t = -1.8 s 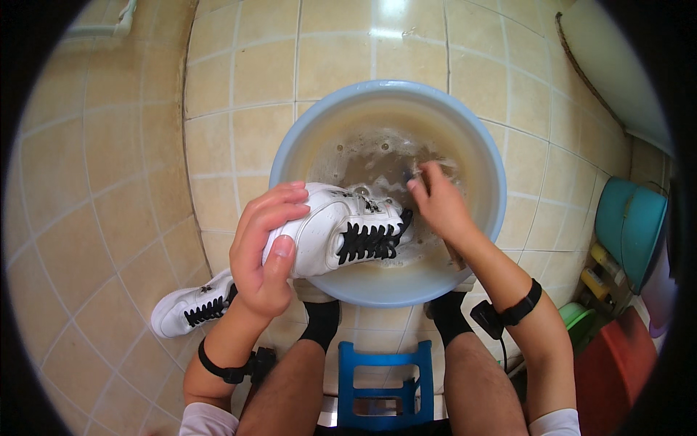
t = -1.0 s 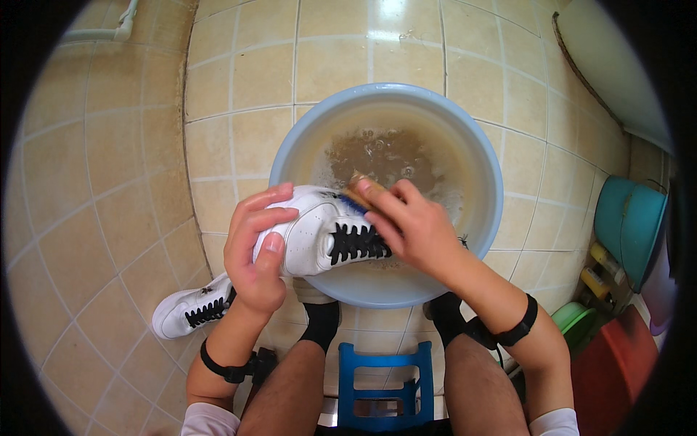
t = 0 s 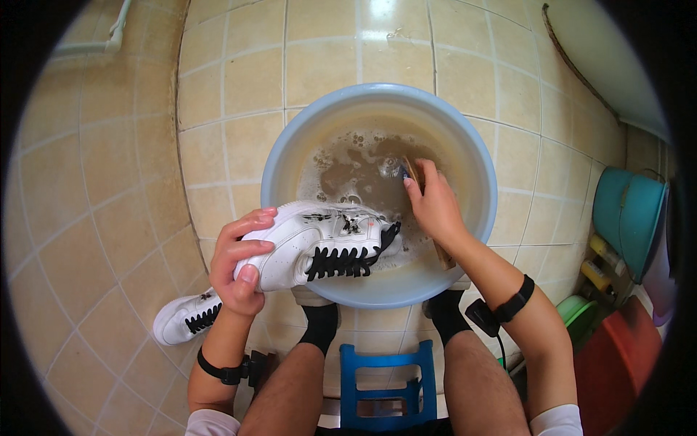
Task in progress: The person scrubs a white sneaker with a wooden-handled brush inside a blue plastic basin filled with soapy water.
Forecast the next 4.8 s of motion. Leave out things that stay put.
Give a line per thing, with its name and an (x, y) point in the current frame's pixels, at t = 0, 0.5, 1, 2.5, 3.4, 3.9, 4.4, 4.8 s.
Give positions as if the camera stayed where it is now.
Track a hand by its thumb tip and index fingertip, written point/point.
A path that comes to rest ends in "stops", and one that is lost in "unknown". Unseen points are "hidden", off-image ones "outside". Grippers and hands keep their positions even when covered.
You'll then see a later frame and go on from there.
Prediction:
white sneaker with black laces: (311, 244) (298, 246) (299, 248) (295, 225) (320, 247) (327, 249) (318, 249) (318, 248)
wooden brush with blue bristles: (413, 179) (333, 246) (325, 238) (320, 200) (335, 226) (347, 223) (337, 219) (342, 218)
left hand: (253, 277)/(271, 256) (275, 279)/(274, 247) (281, 272)/(284, 244) (271, 240)/(275, 216) (319, 298)/(311, 226) (317, 302)/(312, 232) (309, 308)/(296, 238) (309, 308)/(296, 239)
right hand: (409, 191)/(418, 172) (354, 270)/(342, 233) (345, 268)/(329, 237) (328, 227)/(319, 196) (358, 255)/(337, 231) (359, 261)/(344, 233) (343, 253)/(335, 223) (350, 249)/(342, 222)

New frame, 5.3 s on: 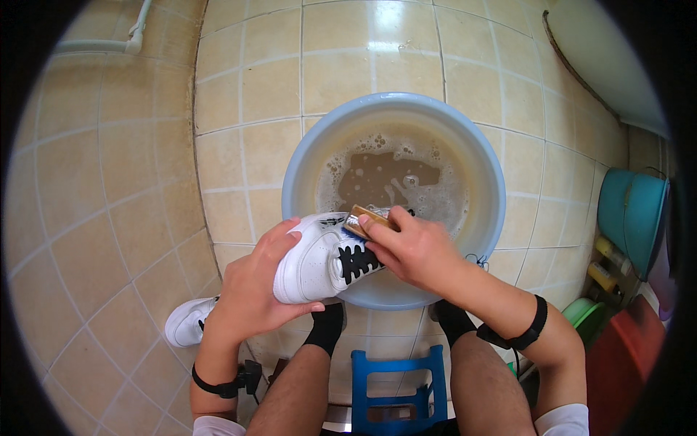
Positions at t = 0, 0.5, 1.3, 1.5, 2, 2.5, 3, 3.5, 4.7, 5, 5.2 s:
white sneaker with black laces: (328, 256) (327, 257) (327, 257) (337, 254) (335, 255) (325, 271) (321, 276) (325, 278) (339, 270) (335, 270) (333, 273)
wooden brush with blue bristles: (366, 225) (367, 229) (356, 230) (396, 191) (410, 183) (351, 236) (340, 248) (349, 252) (372, 247) (363, 248) (360, 247)
left hand: (319, 317)/(304, 248) (315, 308)/(309, 261) (317, 309)/(307, 255) (324, 309)/(311, 251) (311, 317)/(307, 252) (297, 314)/(303, 259) (320, 324)/(308, 268) (320, 323)/(313, 272) (328, 315)/(330, 265) (327, 315)/(327, 263) (320, 317)/(324, 268)
right hand: (374, 254)/(361, 227) (371, 262)/(359, 232) (370, 255)/(361, 227) (396, 211)/(399, 192) (411, 200)/(416, 178) (368, 263)/(344, 233) (357, 278)/(335, 248) (368, 285)/(341, 255) (387, 277)/(365, 248) (380, 277)/(359, 248) (375, 274)/(357, 245)

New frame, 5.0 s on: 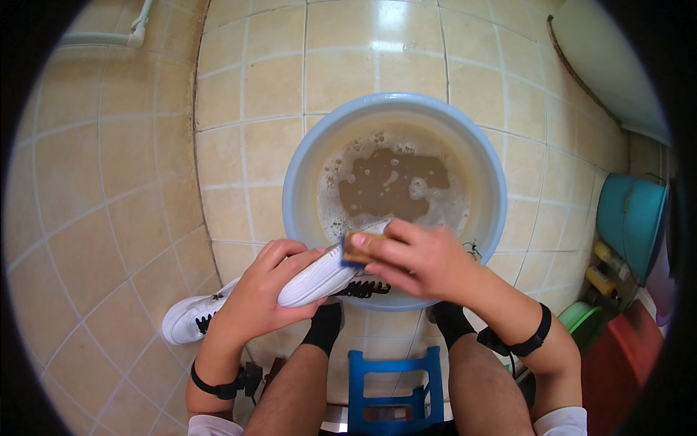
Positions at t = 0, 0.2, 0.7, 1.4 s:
white sneaker with black laces: (333, 270) (331, 272) (328, 273) (322, 288)
wooden brush with blue bristles: (363, 250) (359, 248) (367, 244) (334, 270)
left hand: (322, 315)/(325, 263) (315, 317)/(322, 267) (309, 321)/(312, 273) (315, 326)/(324, 278)
right hand: (377, 280)/(359, 249) (373, 277)/(357, 246) (371, 272)/(361, 241) (355, 296)/(335, 264)

